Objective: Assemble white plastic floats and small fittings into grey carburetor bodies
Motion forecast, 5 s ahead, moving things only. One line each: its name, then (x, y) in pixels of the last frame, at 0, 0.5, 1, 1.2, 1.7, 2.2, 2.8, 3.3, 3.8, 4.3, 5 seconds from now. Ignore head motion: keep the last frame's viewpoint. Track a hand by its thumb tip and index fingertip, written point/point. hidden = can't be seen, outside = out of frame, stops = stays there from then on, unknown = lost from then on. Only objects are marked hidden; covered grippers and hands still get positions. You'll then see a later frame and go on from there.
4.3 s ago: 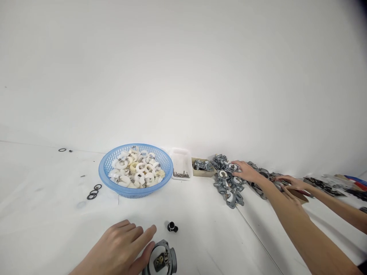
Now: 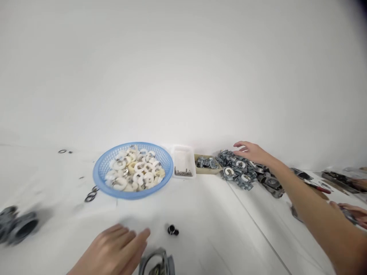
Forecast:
grey carburetor with white float: (157, 265) (157, 272) (155, 268) (167, 253) (183, 195) (182, 198) stops
grey carburetor body: (18, 226) (18, 226) (19, 215) (52, 240) (137, 257) (128, 258) (130, 264) (137, 255) (144, 248) (144, 248) (137, 256)
white plastic float: hidden hidden hidden hidden hidden hidden hidden hidden hidden (143, 168) (137, 203)
left hand: (137, 244)/(151, 236) (95, 213)/(91, 201) (29, 225)/(24, 212) (38, 262)/(69, 216) outside/(153, 237) outside/(138, 239) outside/(113, 266) outside/(119, 257) outside/(122, 254) outside/(122, 256) outside/(114, 265)
right hand: (232, 153)/(231, 149) outside/(132, 266) outside/(138, 258) (172, 268)/(153, 239) (180, 196)/(181, 185) (179, 202)/(180, 184) (127, 250)/(134, 263) (142, 169)/(146, 165) (133, 168)/(135, 162) (136, 173)/(138, 167) (134, 254)/(125, 266)

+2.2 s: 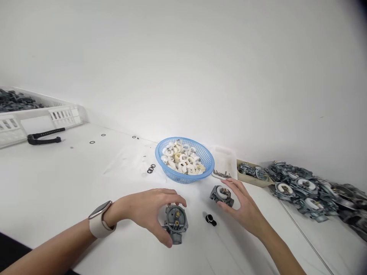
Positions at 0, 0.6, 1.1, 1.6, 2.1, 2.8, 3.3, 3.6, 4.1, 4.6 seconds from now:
grey carburetor body: (175, 222) (176, 225) (180, 223) (184, 221) (185, 221) (179, 222) stops
white plastic float: hidden hidden hidden hidden (187, 160) (183, 185) (178, 216) stops
left hand: (170, 252)/(186, 209) (179, 250)/(168, 219) (177, 248)/(171, 216) (180, 240)/(172, 216) (183, 243)/(172, 217) (181, 238)/(169, 219) (180, 236)/(182, 210) (177, 228)/(179, 213) stops
right hand: (220, 197)/(221, 182) (179, 212)/(184, 223) (189, 159)/(192, 156) (179, 158)/(180, 153) (181, 162)/(182, 158) (186, 216)/(180, 221) (215, 168)/(216, 163) (224, 172)/(225, 169) (216, 173)/(217, 169) (218, 167)/(219, 164)

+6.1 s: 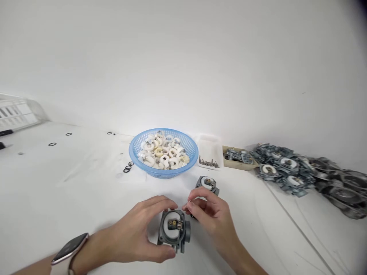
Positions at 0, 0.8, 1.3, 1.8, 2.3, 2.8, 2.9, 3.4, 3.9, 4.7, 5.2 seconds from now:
white plastic float: (171, 225) (171, 224) (160, 193) (159, 193) (166, 207) (166, 223) (163, 228) (155, 205) (155, 203) stops
small metal needle valve: (185, 208) (183, 210) (186, 210) (184, 211) (184, 211) (183, 213) (181, 215) (174, 214) (169, 213) (175, 215) (175, 218)
left hand: (167, 252)/(178, 216) (174, 238)/(181, 213) (158, 185)/(164, 192) (157, 178)/(168, 181) (165, 217)/(172, 193) (170, 236)/(173, 208) (169, 243)/(171, 208) (160, 215)/(159, 191) (160, 212)/(158, 190) (160, 208)/(159, 191) (160, 206)/(160, 191)
right hand: (187, 200)/(188, 201) (182, 207)/(185, 208) (185, 205)/(188, 206) (185, 202)/(186, 207) (183, 203)/(185, 204) (185, 208)/(187, 208) (184, 211)/(186, 210) (182, 217)/(176, 206) (181, 216)/(170, 205) (182, 214)/(172, 214) (181, 217)/(173, 221)

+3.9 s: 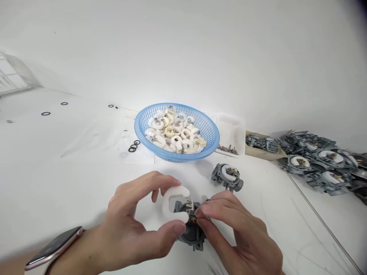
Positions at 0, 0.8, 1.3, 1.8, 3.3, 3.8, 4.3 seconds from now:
white plastic float: (175, 205) (175, 198) (175, 198) (176, 199) hidden hidden (179, 232)
small metal needle valve: (194, 216) (201, 218) (199, 220) (207, 218) (206, 218) hidden hidden
left hand: (184, 217)/(180, 186) (181, 207)/(180, 186) stops
right hand: (207, 217)/(201, 212) (208, 215)/(200, 220) (206, 217)/(200, 227) (208, 216)/(206, 221) (203, 219)/(209, 226) (203, 218)/(206, 226) (201, 220)/(200, 230)

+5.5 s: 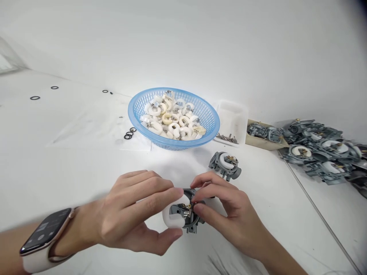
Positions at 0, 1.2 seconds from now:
right hand: (194, 204)/(192, 207) (191, 204)/(188, 193)

